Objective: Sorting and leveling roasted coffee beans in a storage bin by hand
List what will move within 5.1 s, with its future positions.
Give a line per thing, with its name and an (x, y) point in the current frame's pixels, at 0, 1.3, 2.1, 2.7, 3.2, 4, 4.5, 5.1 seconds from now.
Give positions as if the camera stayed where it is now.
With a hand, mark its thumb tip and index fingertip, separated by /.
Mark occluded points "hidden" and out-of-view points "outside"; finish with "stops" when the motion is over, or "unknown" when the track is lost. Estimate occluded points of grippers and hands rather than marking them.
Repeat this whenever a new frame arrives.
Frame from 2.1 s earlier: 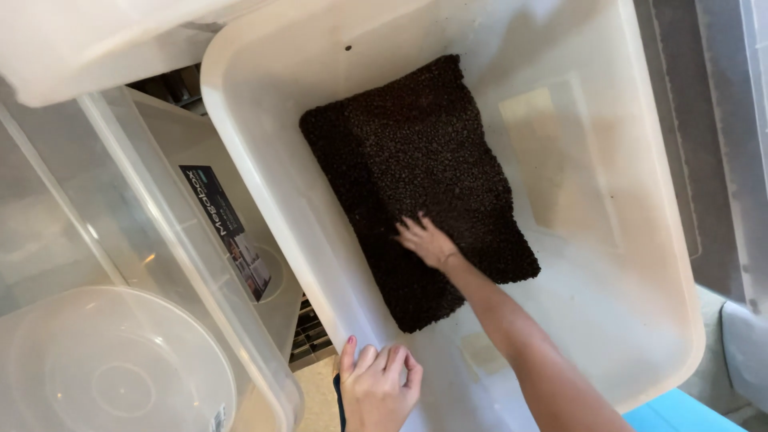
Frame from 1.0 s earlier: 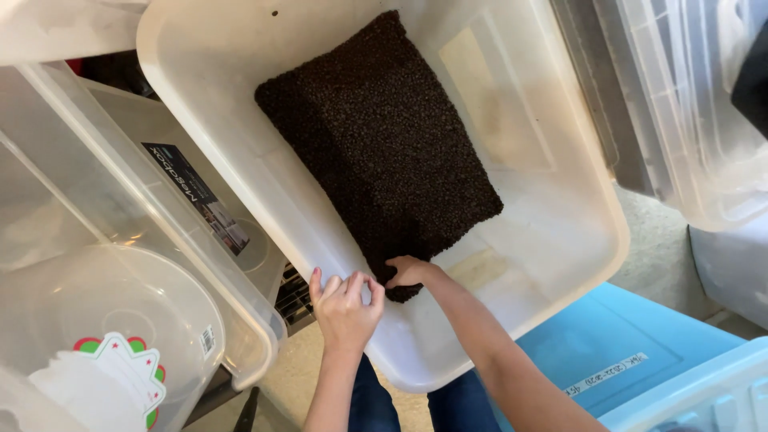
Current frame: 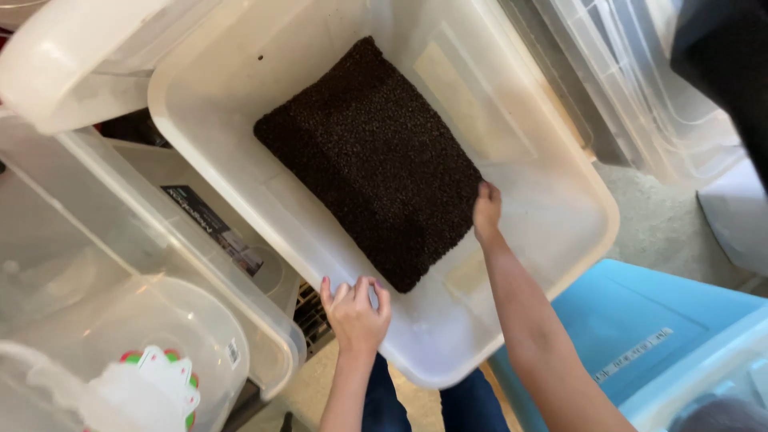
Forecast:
right hand: (480, 180)/(486, 181) (457, 199)/(451, 194) (395, 106)/(391, 98) (360, 157)/(351, 161) (378, 143)/(374, 132) (375, 254)/(372, 244) (388, 280)/(396, 273) (504, 179)/(452, 179)

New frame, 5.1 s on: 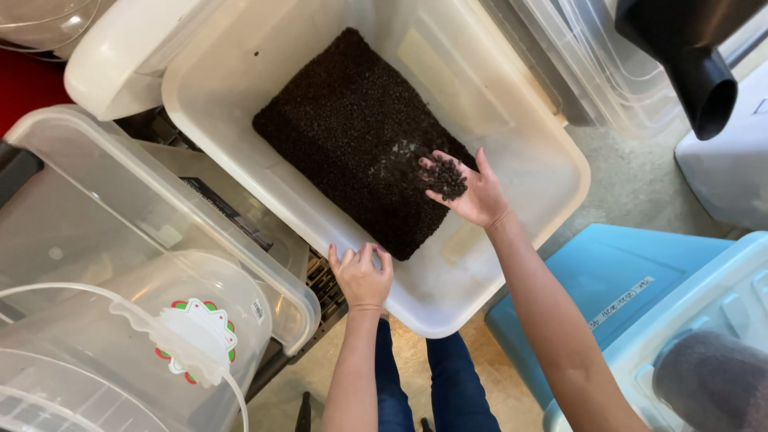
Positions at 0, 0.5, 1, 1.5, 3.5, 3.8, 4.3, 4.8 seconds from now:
roasted coffee beans: (360, 142) (367, 144) (377, 145) (377, 145) (357, 138) (360, 133) stops
right hand: (480, 149)/(434, 153) (495, 152)/(440, 156) (448, 232)/(447, 220) (437, 231)/(438, 226) (355, 187)/(344, 173) (392, 176)/(396, 158) (401, 256)/(392, 232) (397, 258)/(403, 249)

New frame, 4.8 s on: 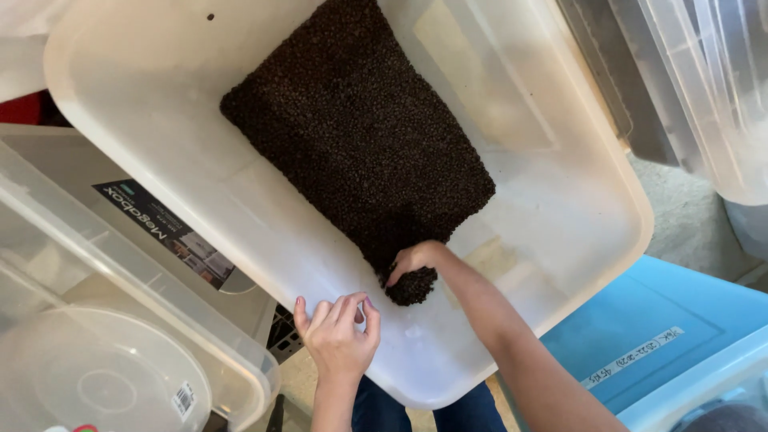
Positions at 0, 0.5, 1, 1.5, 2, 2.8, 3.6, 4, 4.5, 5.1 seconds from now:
right hand: (385, 288)/(395, 270) (473, 153)/(423, 172) (503, 142)/(437, 160) (478, 183)/(498, 177) (412, 234)/(422, 234) (425, 188)/(416, 175) (373, 144)/(347, 144) (449, 179)/(438, 171) (343, 137)/(335, 148) (327, 132)/(340, 130)

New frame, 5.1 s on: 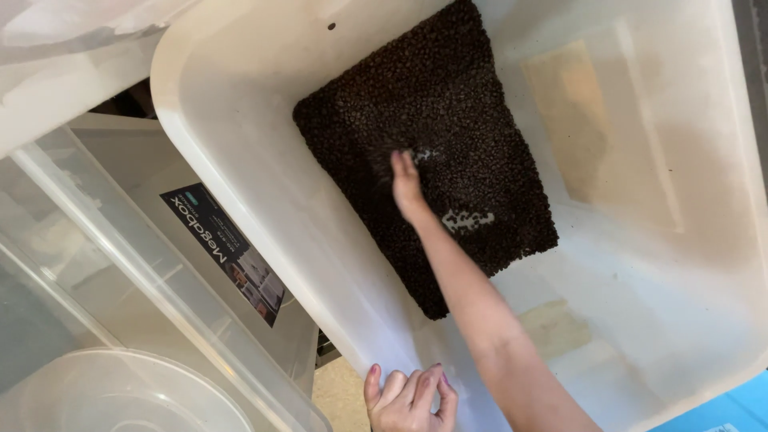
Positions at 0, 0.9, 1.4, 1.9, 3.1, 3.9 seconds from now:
roasted coffee beans: (428, 156) (426, 160) (430, 163) (440, 180) (440, 180) (433, 159)
left hand: (430, 375)/(438, 372) (430, 375)/(436, 372) (435, 373)/(438, 372) (440, 384)/(445, 384) (433, 365)/(433, 362) (422, 353)/(426, 358)
right hand: (396, 152)/(405, 150) (467, 196)/(463, 175) (395, 266)/(396, 257) (449, 333)/(449, 318) (493, 398)/(482, 382) (299, 128)/(289, 104)

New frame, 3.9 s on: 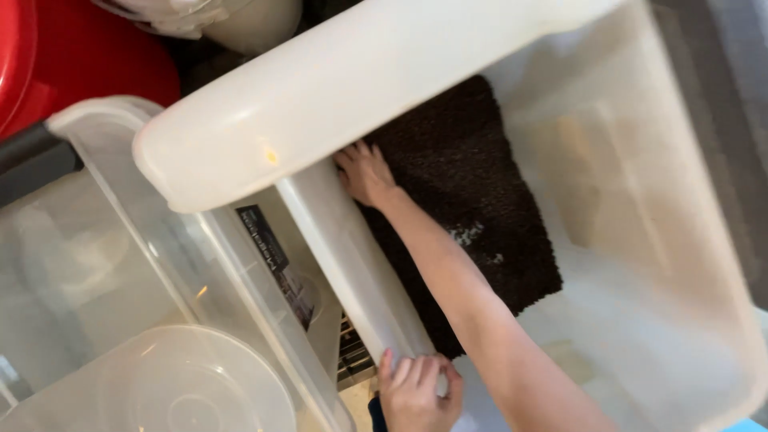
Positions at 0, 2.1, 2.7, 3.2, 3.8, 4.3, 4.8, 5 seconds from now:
roasted coffee beans: (450, 206) (445, 210) (442, 209) (462, 218) (452, 217) (477, 244) stops
left hand: (441, 367)/(445, 372) (432, 365)/(440, 381) (432, 365)/(434, 373) (430, 374)/(434, 382) (439, 364)/(443, 372) (464, 395)/(450, 394) outside/(459, 427) outside
right hand: (340, 173)/(333, 153) (550, 317)/(532, 299) (464, 214)/(460, 199) (426, 198)/(422, 177) (461, 349)/(462, 331) (496, 392)/(465, 356) outside/(506, 424) outside/(500, 427)

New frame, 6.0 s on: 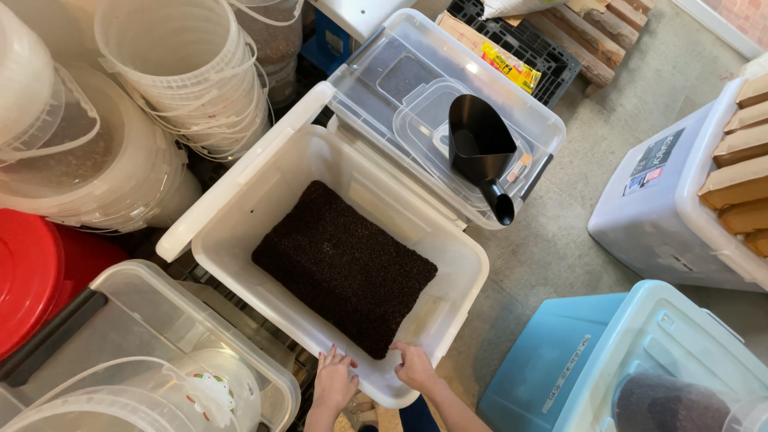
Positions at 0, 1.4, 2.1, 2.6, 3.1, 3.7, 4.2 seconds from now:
left hand: (355, 376)/(356, 366) (357, 376)/(357, 371) (357, 375)/(357, 370) (346, 333)/(343, 332) (242, 272)/(240, 271) (357, 348)/(355, 343) (323, 343)/(298, 347)
right hand: (403, 365)/(389, 347) (400, 365)/(387, 351) (401, 362)/(388, 350) (401, 346)/(395, 326) (395, 315)/(391, 310) (469, 251)/(460, 245) (407, 258)/(408, 251)

